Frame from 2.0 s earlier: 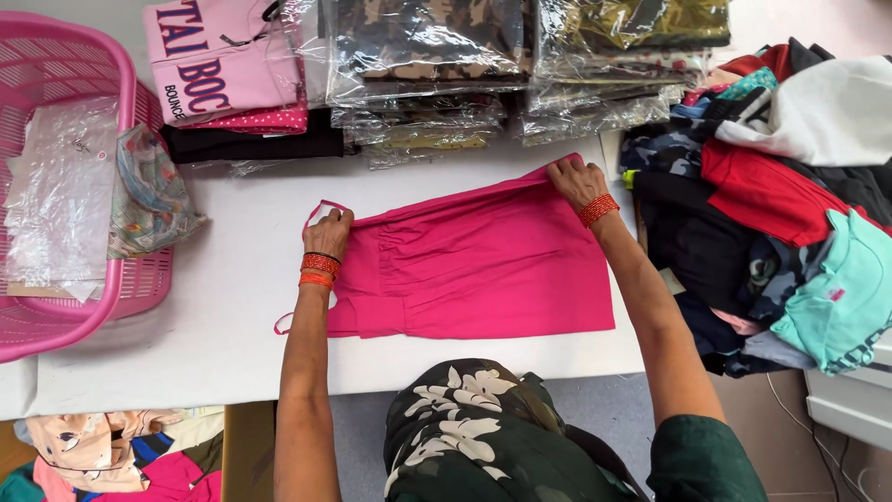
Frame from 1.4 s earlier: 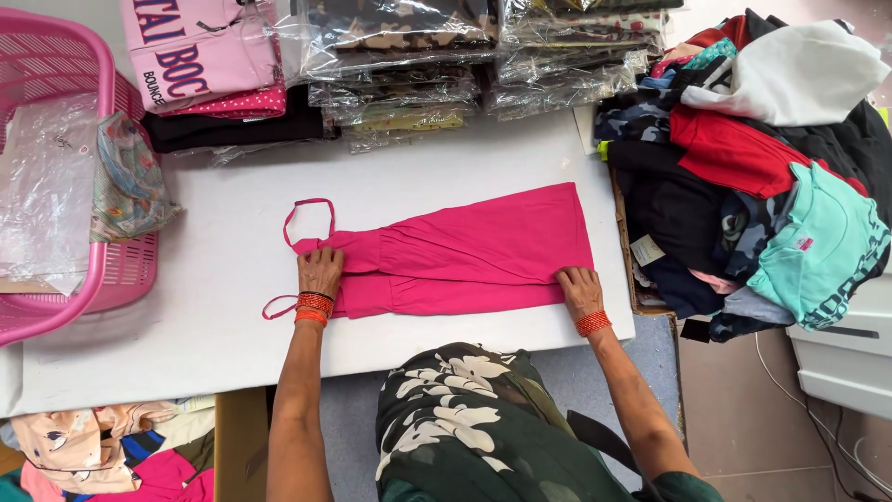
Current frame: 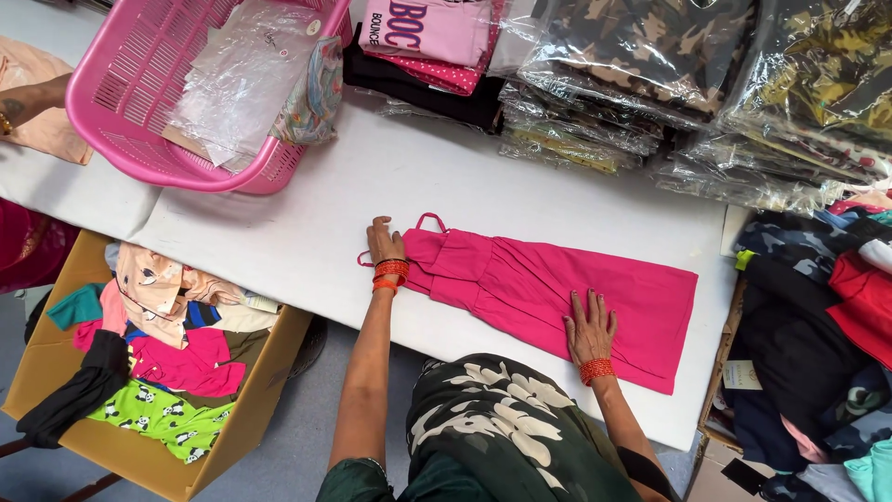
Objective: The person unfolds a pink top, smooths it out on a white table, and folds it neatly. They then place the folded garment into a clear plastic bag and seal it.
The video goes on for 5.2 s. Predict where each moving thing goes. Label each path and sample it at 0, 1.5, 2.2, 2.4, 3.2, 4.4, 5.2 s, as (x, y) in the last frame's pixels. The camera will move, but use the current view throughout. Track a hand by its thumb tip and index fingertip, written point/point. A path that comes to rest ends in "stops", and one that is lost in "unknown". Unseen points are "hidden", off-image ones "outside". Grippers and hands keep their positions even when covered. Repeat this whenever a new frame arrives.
pink strappy top: (537, 296) (548, 293) (540, 290) (547, 293) (527, 292) (456, 264) (460, 271)
left hand: (395, 231)/(389, 219) (491, 257)/(486, 229) (580, 325)/(572, 289) (579, 334)/(572, 300) (521, 285)/(547, 282) (437, 279)/(438, 264) (416, 266)/(419, 275)
right hand: (566, 316)/(575, 289) (682, 281)/(710, 265) (662, 327)/(704, 335) (660, 324)/(695, 335) (618, 312)/(628, 275) (476, 271)/(493, 239) (508, 276)/(542, 268)

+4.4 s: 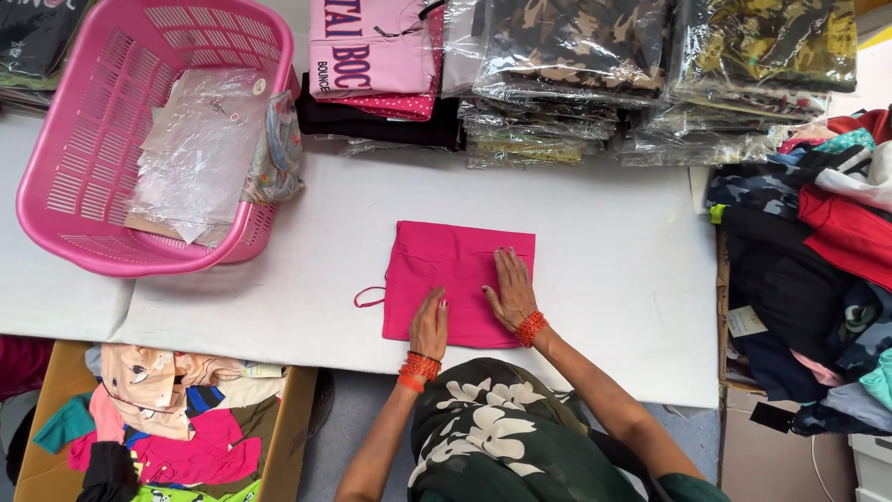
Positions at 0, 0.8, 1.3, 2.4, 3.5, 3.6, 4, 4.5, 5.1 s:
pink strappy top: (460, 283) (463, 289) (527, 279) (547, 287) (538, 295) (540, 294) (533, 295) (529, 287) (531, 286)
left hand: (445, 302)/(442, 287) (419, 293)/(423, 302) (463, 264)/(477, 253) (493, 281)/(481, 264) (456, 281)/(450, 280) (470, 283)/(458, 285) (489, 308)/(483, 287) (488, 322)/(500, 315) (541, 348)/(544, 341)
right hand: (481, 286)/(492, 251) (512, 284)/(540, 269) (563, 319)/(549, 313) (564, 360)/(553, 331) (506, 241)/(521, 220) (500, 254)/(513, 228) (550, 274)/(546, 269) (564, 279)/(562, 272) (592, 278)/(589, 267)

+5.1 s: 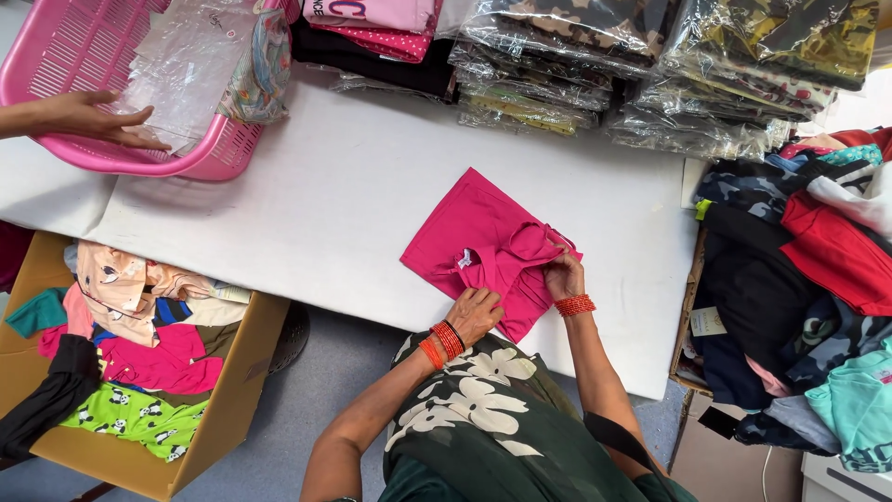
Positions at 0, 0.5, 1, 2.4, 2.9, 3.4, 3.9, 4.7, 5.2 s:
left hand: (490, 315)/(495, 309) (493, 314)/(500, 309) (496, 311)/(501, 304) (464, 261)/(463, 258) (465, 268)/(462, 262) (465, 268)/(457, 263) (453, 260)/(444, 254) (379, 248)/(374, 247) (515, 257)/(520, 223)
right hand: (555, 256)/(554, 245) (572, 260)/(570, 249) (471, 263)/(472, 254) (484, 276)/(485, 267) (500, 277)/(484, 269) (499, 277)/(483, 267) (488, 269)/(478, 249) (501, 282)/(503, 252) (488, 311)/(494, 277)

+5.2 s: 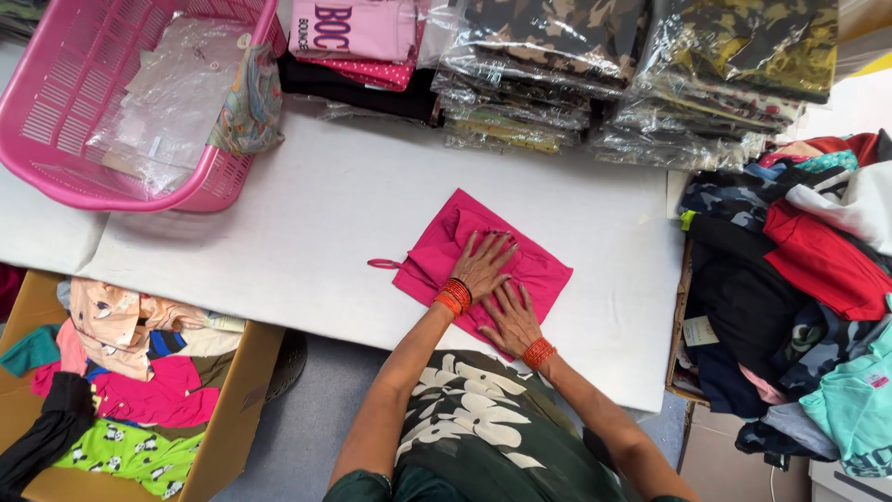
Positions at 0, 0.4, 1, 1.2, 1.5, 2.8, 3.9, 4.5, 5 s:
pink strappy top: (482, 271) (485, 275) (485, 282) (487, 285) (481, 279) (500, 275) (489, 285) stops
left hand: (505, 273)/(508, 240) (488, 258)/(483, 225) (493, 268)/(492, 237) (473, 269)/(473, 240) (381, 274)/(383, 252) (464, 288)/(459, 275) (459, 293)/(445, 291) (457, 294)/(449, 288) (455, 293)/(431, 288)
right hand: (480, 328)/(485, 294) (489, 339)/(490, 305) (502, 298)/(523, 263) (504, 311)/(524, 276) (505, 349)/(506, 317) (464, 291)/(462, 259) (479, 259)/(486, 224) (485, 244)/(494, 240) (477, 234)/(493, 216)

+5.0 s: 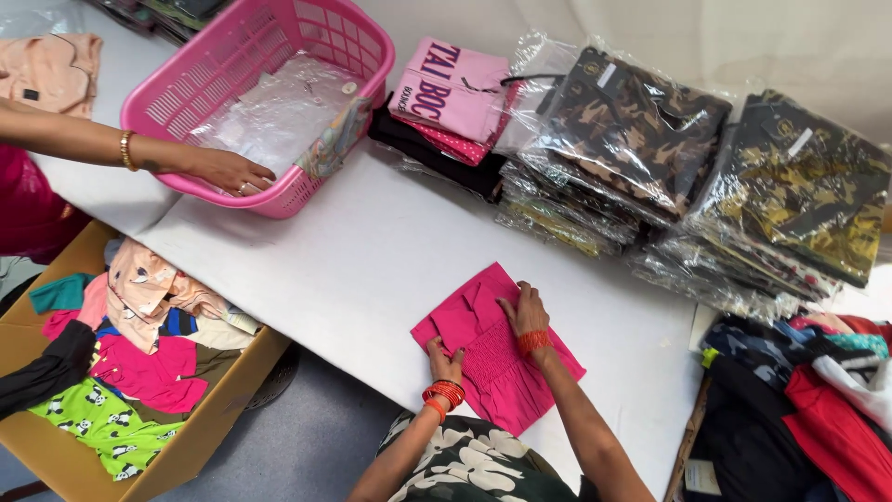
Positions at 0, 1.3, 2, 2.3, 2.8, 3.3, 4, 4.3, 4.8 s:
clear plastic bag: hidden hidden (301, 132) (293, 119) (293, 98) (332, 155) (384, 252) (388, 271) (388, 271)
left hand: (461, 347)/(439, 336) (303, 156)/(308, 146) (324, 183)/(313, 153) (314, 158)/(309, 157) (288, 96)/(286, 98) (297, 150)/(311, 129) (369, 280)/(340, 258) (495, 339)/(523, 298) (519, 350)/(518, 307)

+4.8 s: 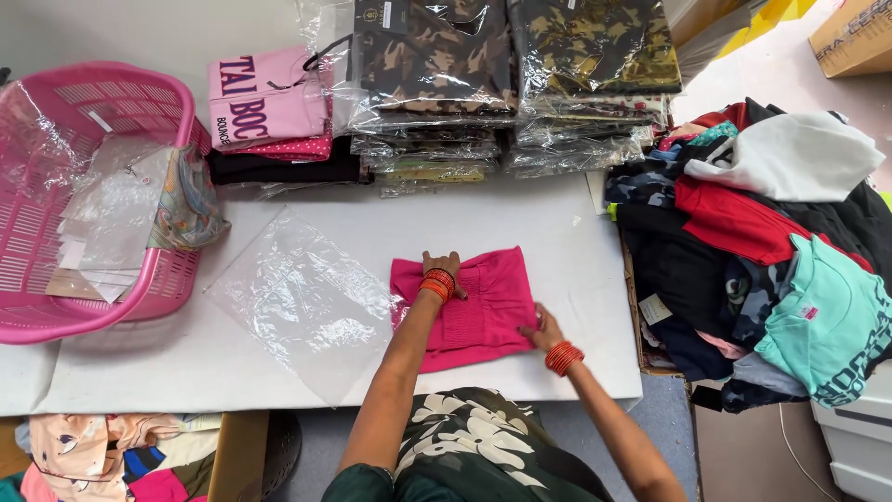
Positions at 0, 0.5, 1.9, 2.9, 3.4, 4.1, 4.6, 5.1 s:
pink strappy top: (464, 307) (504, 281) (467, 256) (497, 263) (522, 270) (544, 261) (539, 269) (528, 267)
clear plastic bag: (304, 303) (304, 303) (304, 303) (323, 288) (386, 302) (375, 303) (348, 290) (349, 282)
left hand: (469, 301)/(450, 264) (485, 283)/(456, 286) (479, 290)/(476, 294) (398, 312)/(397, 285) (407, 300)/(418, 290) (311, 287)/(295, 253) (396, 306)/(382, 283) (424, 316)/(414, 298)
right hand: (518, 324)/(522, 302) (560, 274)/(582, 273) (477, 318)/(486, 279) (532, 311)/(519, 286) (551, 323)/(542, 296) (561, 319)/(556, 291) (558, 320)/(551, 291) (554, 320)/(545, 291)

